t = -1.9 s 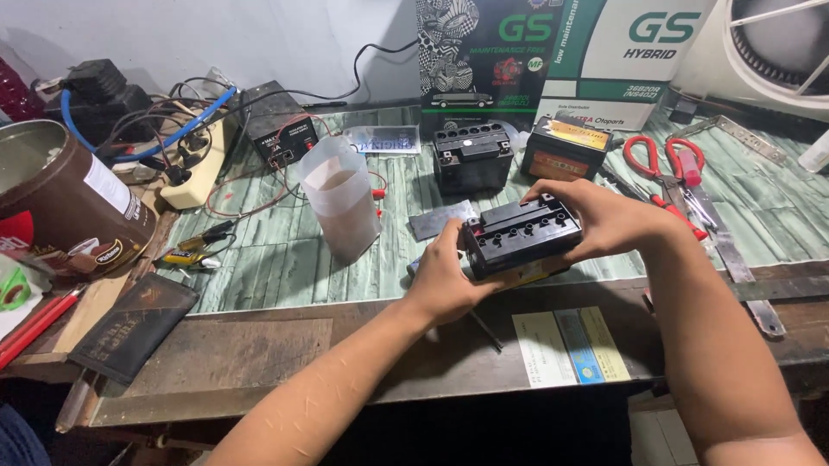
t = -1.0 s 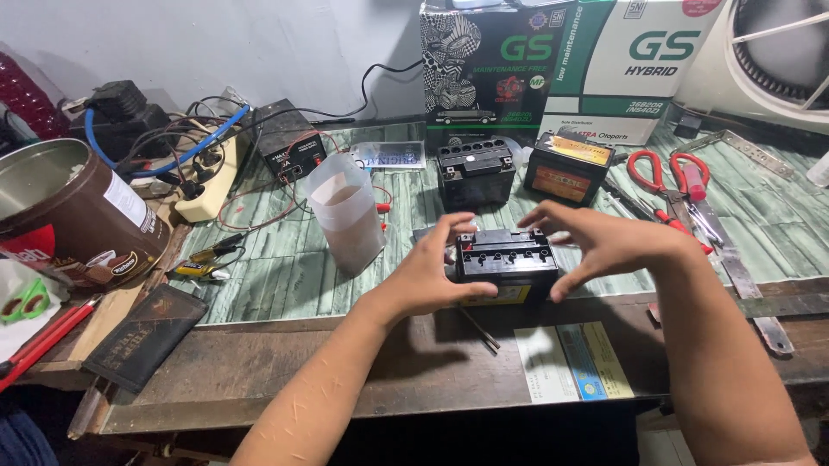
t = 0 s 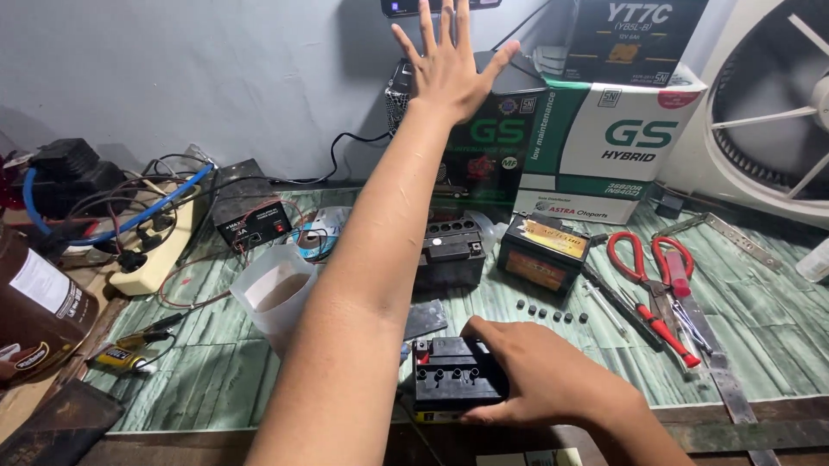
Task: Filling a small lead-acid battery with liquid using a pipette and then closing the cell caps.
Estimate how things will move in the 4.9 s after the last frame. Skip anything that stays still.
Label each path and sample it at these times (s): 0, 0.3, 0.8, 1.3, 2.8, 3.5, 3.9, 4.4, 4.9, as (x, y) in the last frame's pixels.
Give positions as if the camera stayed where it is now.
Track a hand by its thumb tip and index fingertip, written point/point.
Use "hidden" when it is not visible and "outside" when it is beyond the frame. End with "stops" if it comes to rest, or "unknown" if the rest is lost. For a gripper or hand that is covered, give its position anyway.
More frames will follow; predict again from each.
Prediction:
left hand: (511, 46)/outside (513, 52)/outside (504, 67)/(479, 18) (525, 282)/(500, 256) (485, 320)/(471, 305) (478, 331)/(484, 319) (487, 323)/(480, 319) (477, 300)/(478, 292) (490, 288)/(481, 277)
right hand: (464, 425)/(475, 350) (467, 422)/(476, 346) (487, 348)/(486, 320) (528, 325)/(524, 318) (483, 338)/(497, 312) (477, 352)/(480, 338) (484, 324)/(487, 329) stops

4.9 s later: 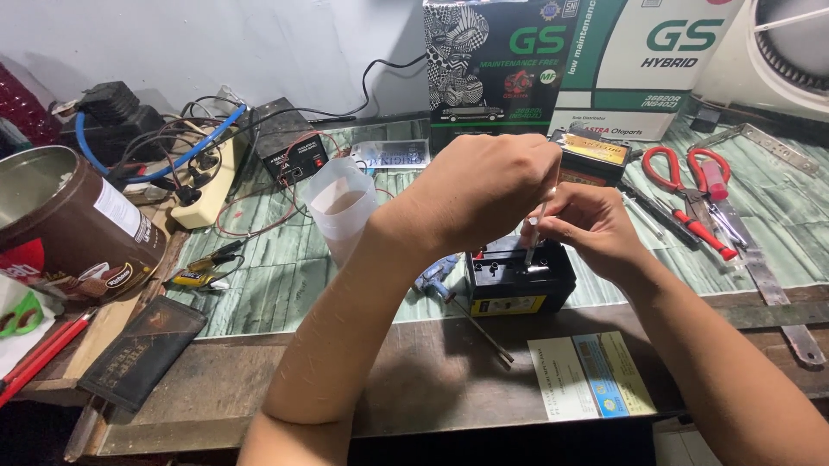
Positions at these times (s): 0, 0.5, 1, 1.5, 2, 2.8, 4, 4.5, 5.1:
thin syringe pipette with white plunger: (535, 230) (537, 230) (535, 226) (535, 228) (533, 227) (537, 217) (534, 223) (536, 208) (533, 224)
left hand: (546, 179)/(537, 170) (556, 163)/(536, 162) (547, 146)/(541, 158) (552, 178)/(554, 169) (550, 190)/(564, 165) (542, 213)/(533, 194) (541, 220)/(539, 222) (540, 221)/(532, 221) (543, 225)/(541, 217)
right hand: (531, 225)/(536, 224) (531, 227)/(535, 227) (539, 227)/(541, 228) (538, 228)/(542, 227) (536, 226)/(541, 230) (566, 200)/(544, 191) (532, 217)/(551, 191) (560, 163)/(561, 135) (535, 200)/(547, 189)

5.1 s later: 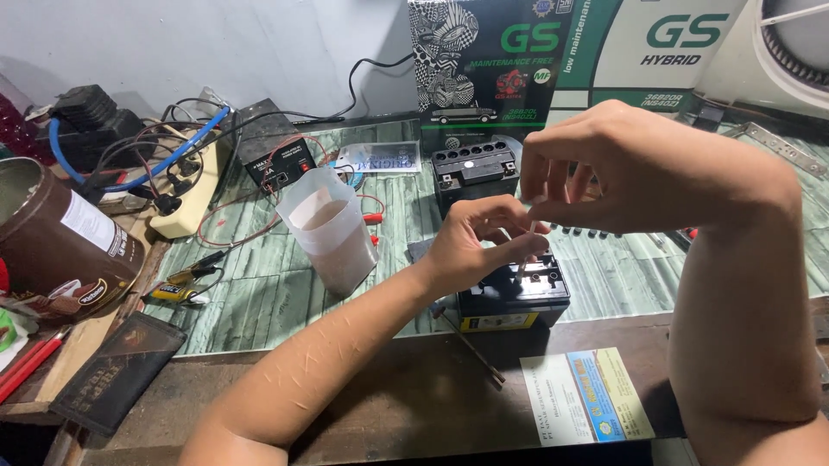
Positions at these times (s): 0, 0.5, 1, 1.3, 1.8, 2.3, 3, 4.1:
right hand: (529, 219)/(543, 207) (543, 182)/(557, 179) (528, 219)/(541, 208) (539, 199)/(557, 206) (531, 207)/(549, 196) (526, 183)/(554, 174) (532, 186)/(555, 184) (540, 193)/(556, 196)

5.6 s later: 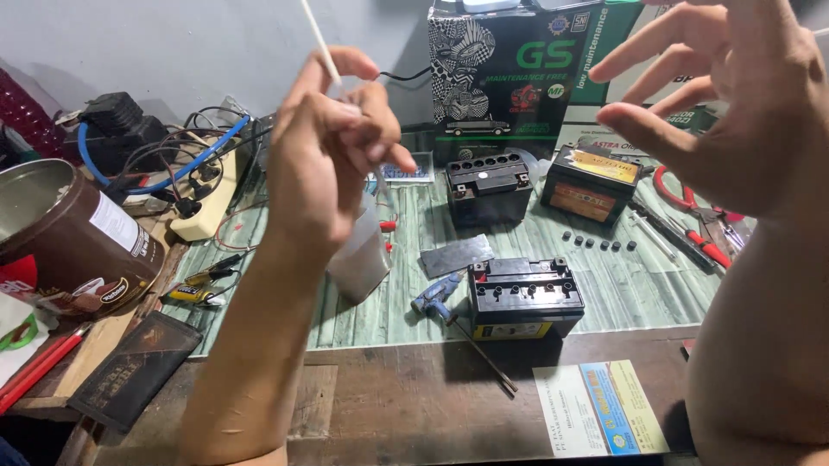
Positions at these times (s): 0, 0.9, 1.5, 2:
thin syringe pipette with white plunger: (343, 97) (246, 96) (288, 121) (301, 137)
left hand: (356, 120)/(371, 78) (139, 28)/(228, 121) (247, 47)/(288, 90) (283, 79)/(288, 96)
right hand: (595, 115)/outside (559, 166)/(569, 125) (560, 184)/(568, 139) (561, 187)/(563, 145)

